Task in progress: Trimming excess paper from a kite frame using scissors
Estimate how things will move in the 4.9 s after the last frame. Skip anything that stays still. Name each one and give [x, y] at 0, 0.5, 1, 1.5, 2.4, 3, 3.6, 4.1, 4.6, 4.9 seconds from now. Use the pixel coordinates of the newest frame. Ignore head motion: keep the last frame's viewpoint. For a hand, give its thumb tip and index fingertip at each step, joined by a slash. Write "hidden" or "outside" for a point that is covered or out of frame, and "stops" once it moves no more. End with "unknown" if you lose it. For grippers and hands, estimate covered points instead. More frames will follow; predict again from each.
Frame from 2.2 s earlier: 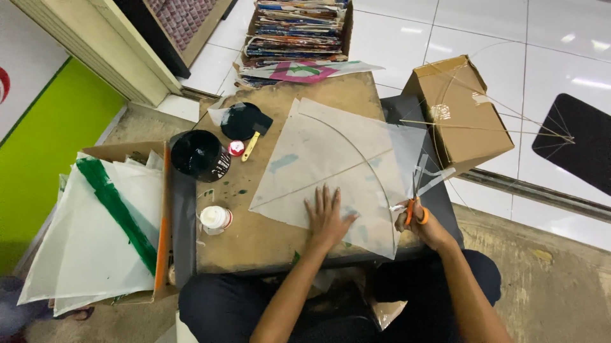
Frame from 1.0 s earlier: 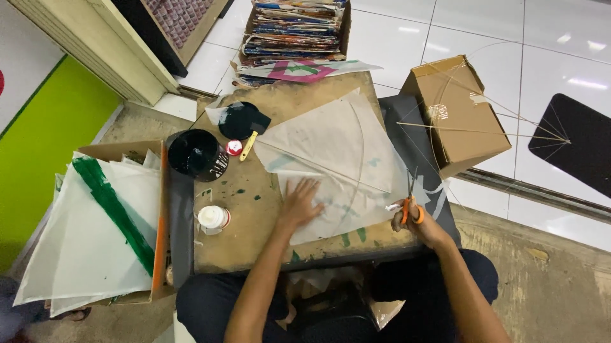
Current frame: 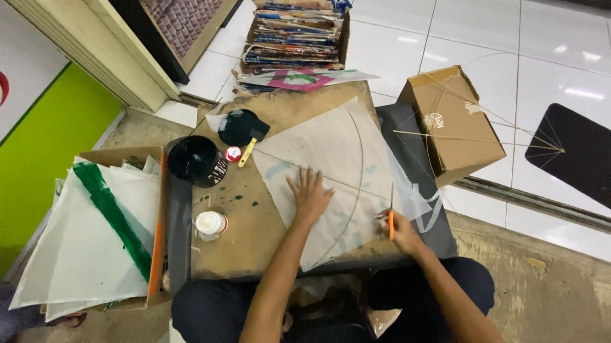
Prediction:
white paper kite with bamboo frame: [334, 181] [337, 181] [344, 187] [336, 176] [339, 178] [340, 179] [329, 170] stops
orange-handled scissors: [391, 212] [390, 219] [390, 210] [372, 205] [384, 222] [381, 218] [371, 222] [362, 241] [352, 233] [352, 237]
left hand: [334, 191]/[320, 173] [342, 185]/[332, 163] [343, 194]/[336, 173] [325, 176]/[320, 153] [302, 203]/[290, 183] [325, 216]/[310, 193] [314, 206]/[300, 184] [309, 218]/[298, 189] [318, 228]/[305, 206] [319, 238]/[304, 216]
right hand: [377, 224]/[375, 219] [378, 230]/[377, 222] [377, 222]/[377, 215] [359, 215]/[357, 213] [370, 230]/[368, 225] [368, 228]/[365, 224] [359, 228]/[354, 236] [358, 242]/[356, 260] [344, 234]/[345, 252] [345, 238]/[348, 257]

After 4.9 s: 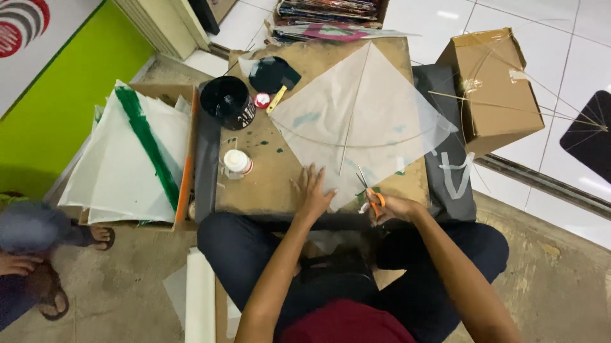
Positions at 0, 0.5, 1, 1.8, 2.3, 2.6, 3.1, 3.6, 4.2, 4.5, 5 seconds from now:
orange-handled scissors: [369, 191] [370, 214] [367, 216] [365, 217] [364, 215] [361, 211] [355, 208] [353, 207] stops
left hand: [337, 188]/[324, 167] [338, 215]/[338, 194] [339, 212]/[337, 209] [336, 215]/[333, 213] [341, 215]/[339, 210] [339, 213]/[337, 211] [335, 214]/[333, 213] [319, 204]/[312, 210] [325, 206]/[315, 196] stops
right hand: [363, 189]/[363, 210] [365, 214]/[364, 239] [362, 217]/[356, 230] [357, 222]/[377, 234] [357, 221]/[374, 232] [356, 219]/[369, 227] [352, 217]/[368, 224] [351, 214]/[367, 222] [349, 215]/[363, 225] [347, 216]/[362, 226] [346, 212]/[355, 225]

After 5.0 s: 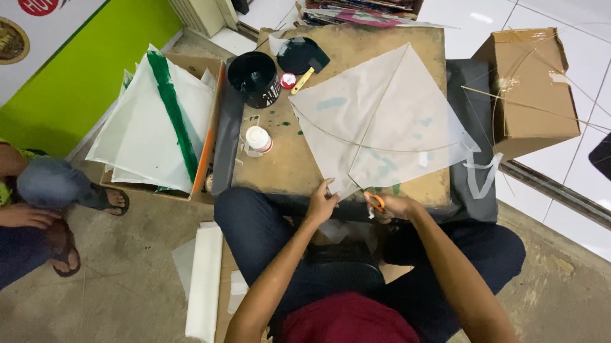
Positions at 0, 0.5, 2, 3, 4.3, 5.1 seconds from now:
left hand: [338, 194]/[333, 179] [339, 200]/[342, 193] [341, 205]/[341, 196] [339, 204]/[341, 198] [332, 175]/[334, 164] [354, 196]/[347, 182]

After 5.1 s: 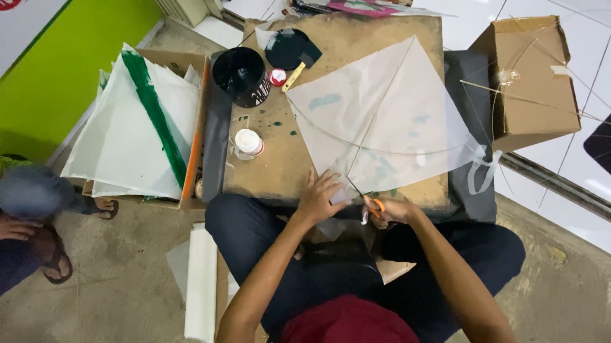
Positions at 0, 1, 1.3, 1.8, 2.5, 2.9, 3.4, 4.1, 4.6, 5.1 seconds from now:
orange-handled scissors: [365, 198] [363, 199] [362, 200] [361, 197] [362, 199] [361, 200] [356, 198] [354, 200] stops
left hand: [350, 201]/[343, 186] [345, 203]/[344, 201] [344, 204]/[343, 202] [344, 204]/[343, 202] [341, 204]/[341, 202] [341, 205]/[339, 205] [340, 206]/[339, 206] [339, 207]/[337, 207] [338, 208]/[337, 208] [340, 209]/[333, 202]
right hand: [360, 199]/[375, 216] [359, 207]/[374, 218] [357, 208]/[372, 218] [358, 201]/[369, 214] [358, 203]/[374, 215] [355, 209]/[371, 218] [352, 205]/[366, 220] [349, 210]/[364, 220] stops

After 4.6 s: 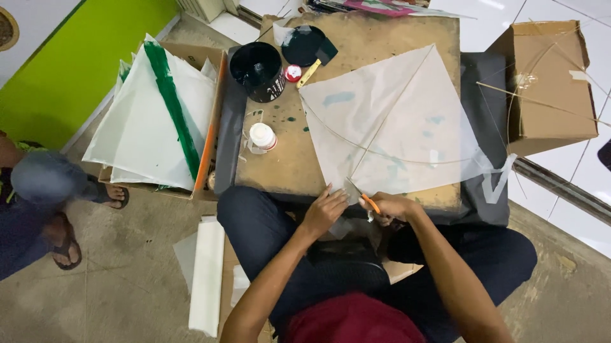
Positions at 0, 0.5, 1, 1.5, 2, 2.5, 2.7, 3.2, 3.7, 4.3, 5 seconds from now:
left hand: [348, 205]/[348, 205] [351, 206]/[344, 198] [327, 181]/[313, 174] [337, 190]/[330, 165] [339, 193]/[327, 166] [337, 192]/[329, 167] [338, 183]/[334, 165] [342, 198]/[340, 169] [341, 201]/[337, 170] [337, 192]/[329, 164] [336, 193]/[326, 165]
right hand: [358, 207]/[374, 215] [356, 206]/[372, 218] [359, 206]/[372, 219] [353, 204]/[364, 220] [353, 208]/[364, 221] [351, 208]/[365, 219] [353, 209]/[368, 218] [356, 206]/[367, 219] [352, 204]/[365, 217] stops

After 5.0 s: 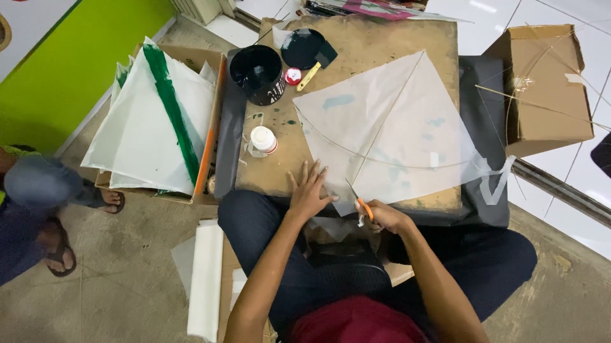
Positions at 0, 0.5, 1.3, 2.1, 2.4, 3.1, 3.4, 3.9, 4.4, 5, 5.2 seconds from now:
orange-handled scissors: [359, 200] [359, 199] [358, 199] [371, 196] [370, 196] [369, 196] [368, 196] stops
left hand: [338, 196]/[327, 168] [339, 197]/[327, 167] [336, 189]/[331, 169] [352, 183]/[352, 166] [348, 192]/[349, 167] [347, 193]/[346, 164] [346, 194]/[346, 165] [344, 194]/[343, 163] [340, 195]/[337, 162] stops
right hand: [352, 208]/[363, 221] [353, 203]/[365, 218] [351, 205]/[363, 221] [365, 201]/[375, 218] [363, 200]/[373, 215] [362, 204]/[376, 217] [361, 204]/[374, 217] [361, 207]/[374, 216] [360, 200]/[372, 213] stops

